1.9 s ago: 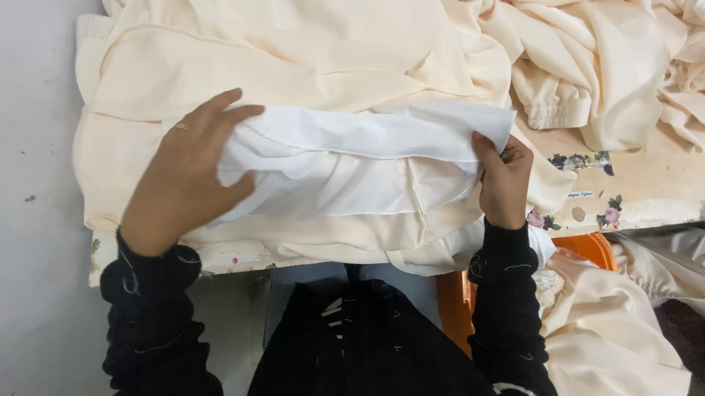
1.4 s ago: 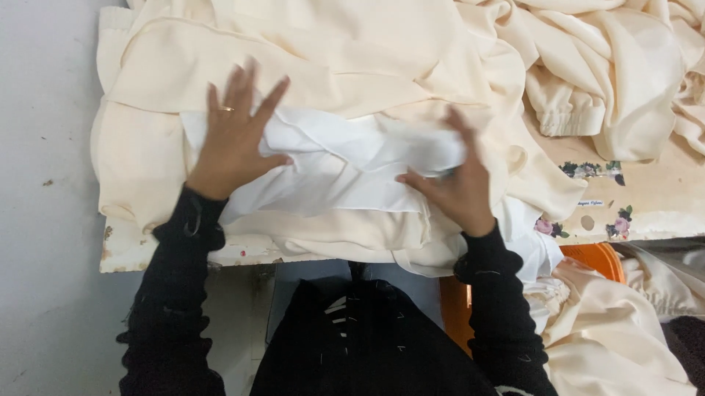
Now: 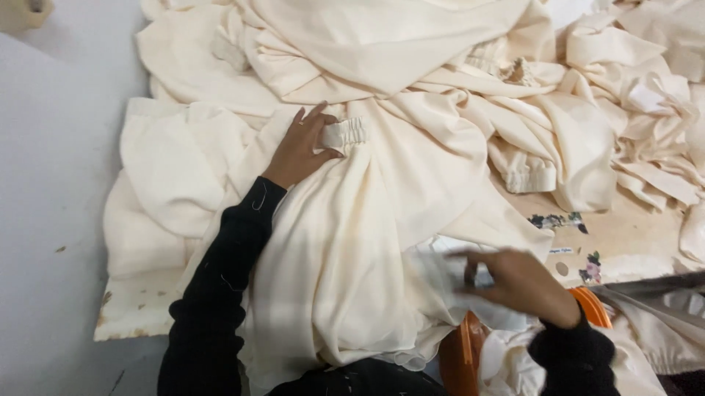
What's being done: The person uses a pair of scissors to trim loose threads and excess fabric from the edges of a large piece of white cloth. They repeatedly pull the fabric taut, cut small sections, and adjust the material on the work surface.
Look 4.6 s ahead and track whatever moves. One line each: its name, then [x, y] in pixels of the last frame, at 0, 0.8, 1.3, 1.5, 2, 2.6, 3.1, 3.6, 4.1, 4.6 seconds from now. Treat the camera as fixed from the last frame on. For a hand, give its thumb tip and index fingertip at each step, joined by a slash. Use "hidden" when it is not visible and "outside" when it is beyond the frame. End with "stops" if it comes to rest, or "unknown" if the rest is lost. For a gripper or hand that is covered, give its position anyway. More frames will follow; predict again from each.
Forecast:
cream skirt with white lining: [342, 253] [338, 244] [332, 245] stops
teal thread snips: [474, 275] [370, 181] [358, 194] [366, 171] [358, 172] [358, 172] [365, 170] [361, 180] stops
left hand: [345, 155]/[337, 123] [336, 176]/[330, 167] [330, 177]/[337, 175] [331, 174]/[336, 175] [332, 178]/[337, 182] [336, 183]/[340, 187] [329, 173]/[335, 178] stops
right hand: [457, 300]/[447, 261] [348, 174]/[347, 171] [350, 182]/[350, 178] [352, 180]/[363, 155] [349, 177]/[348, 168] [346, 177]/[346, 166] [358, 174]/[359, 165] [356, 182]/[359, 177] stops

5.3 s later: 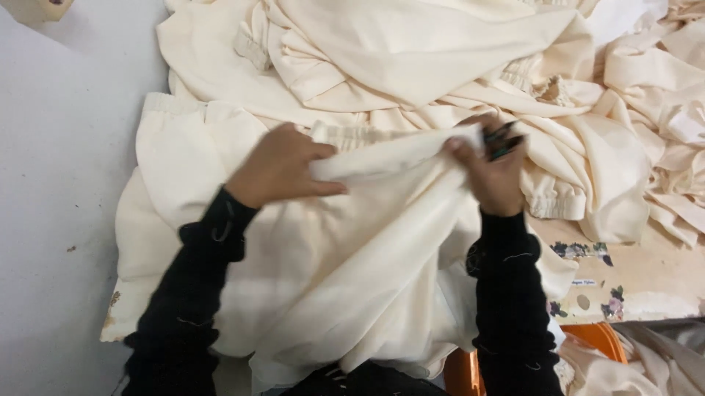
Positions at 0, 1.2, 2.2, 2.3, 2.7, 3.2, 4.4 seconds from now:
cream skirt with white lining: [358, 247] [360, 262] [355, 271] [355, 271] [354, 271] [356, 272] [364, 264]
teal thread snips: [501, 141] [456, 186] [375, 211] [374, 211] [378, 208] [371, 213] [401, 188]
left hand: [351, 191]/[324, 165] [350, 210]/[324, 182] [363, 229]/[351, 211] [361, 228]/[349, 211] [362, 230]/[350, 216] [364, 235]/[352, 220] [341, 214]/[348, 196]
right hand: [446, 141]/[458, 130] [418, 186]/[421, 176] [368, 216]/[368, 203] [367, 217]/[367, 204] [369, 216]/[369, 201] [363, 215]/[363, 207] [396, 191]/[390, 180]

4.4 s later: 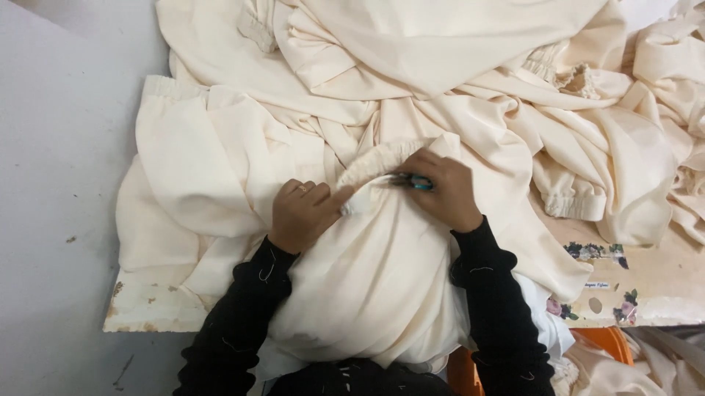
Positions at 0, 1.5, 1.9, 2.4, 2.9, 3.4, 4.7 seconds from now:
teal thread snips: [410, 180] [394, 214] [396, 216] [398, 216] [395, 217] [417, 230] [384, 221]
left hand: [347, 206]/[355, 188] [367, 221]/[351, 178] [367, 222]/[350, 180] [365, 223]/[349, 182] [368, 224]/[351, 183] [370, 231]/[357, 195] [368, 229]/[342, 178]
right hand: [404, 184]/[400, 172] [386, 213]/[393, 206] [388, 215]/[393, 209] [390, 214]/[397, 208] [389, 215]/[393, 211] [392, 213]/[397, 216] [377, 219]/[384, 215]

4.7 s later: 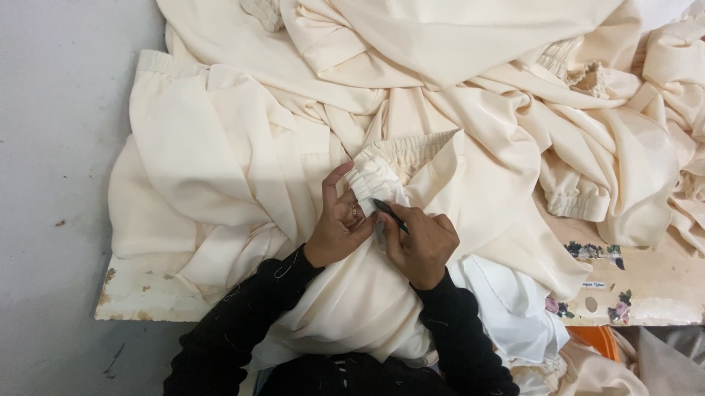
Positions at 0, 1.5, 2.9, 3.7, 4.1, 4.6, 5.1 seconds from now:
teal thread snips: [391, 215] [394, 280] [402, 252] [420, 325] [422, 348] [429, 322] [437, 324]
left hand: [372, 222]/[348, 169] [364, 207]/[322, 151] [369, 202]/[335, 149] [374, 290]/[385, 258] [374, 297]/[375, 260] stops
right hand: [383, 212]/[391, 208] [373, 273]/[373, 268] [384, 253]/[398, 208] [401, 317]/[399, 303] [405, 346]/[396, 331] [426, 304]/[412, 303] [417, 337]/[425, 305]

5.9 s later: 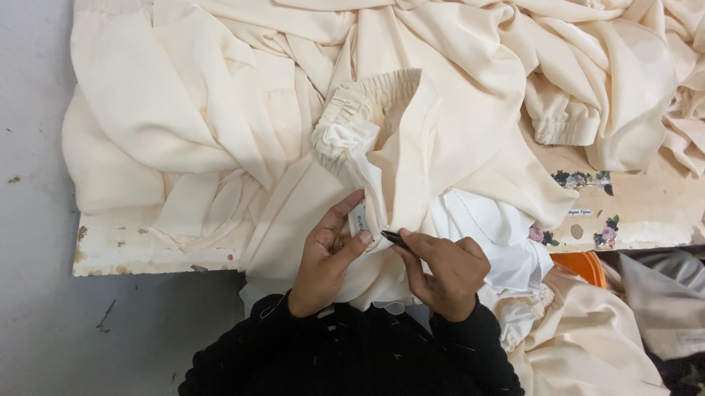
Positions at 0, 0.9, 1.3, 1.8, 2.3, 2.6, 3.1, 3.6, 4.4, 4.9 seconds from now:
cream skirt with white lining: [352, 198] [354, 198] [354, 197] [352, 200] [355, 198] [355, 197] [351, 199] [368, 224] [374, 240] [362, 255]
teal thread snips: [399, 241] [408, 252] [422, 248] [467, 244] [388, 244] [385, 238] [410, 199] [491, 225] [456, 180] [403, 221]
left hand: [367, 235]/[360, 195] [367, 245]/[360, 204] [368, 240]/[357, 194] [372, 252]/[333, 197] [372, 242]/[330, 199] [373, 242]/[312, 199] [358, 265]/[335, 202] [406, 134]/[490, 140] [360, 228]/[355, 191] [373, 236]/[377, 211]
right hand: [397, 244]/[403, 234] [391, 249]/[394, 236] [406, 251]/[410, 231] [444, 222]/[445, 237] [385, 238]/[391, 232] [392, 238]/[395, 236] [401, 199]/[414, 189] [469, 225]/[468, 219] [447, 170]/[454, 164] [392, 225]/[393, 210]

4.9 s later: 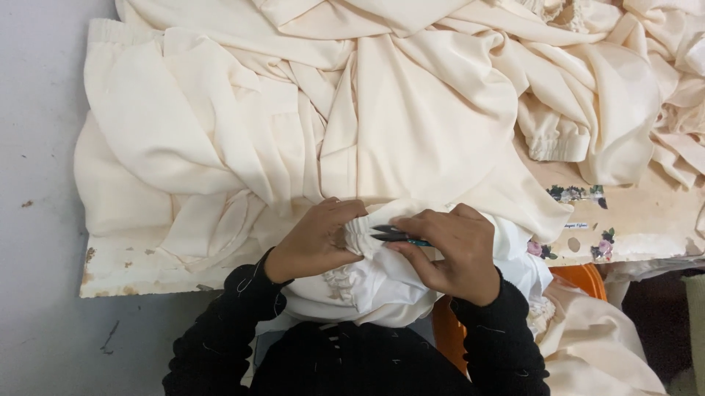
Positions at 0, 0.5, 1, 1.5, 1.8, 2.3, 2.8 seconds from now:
teal thread snips: [402, 235] [418, 238] [409, 244] [396, 250] [415, 239] [418, 226] [423, 224]
left hand: [374, 250]/[377, 225] [371, 253]/[380, 220] [381, 258]/[389, 223] [382, 271]/[396, 233] [388, 254]/[389, 235] [380, 248]/[384, 231] [376, 247]/[388, 232]
right hand: [392, 240]/[392, 224] [395, 253]/[402, 221] [406, 247]/[408, 232] [404, 243]/[399, 242] [384, 234]/[398, 226] [391, 247]/[413, 207] [397, 233]/[416, 209]

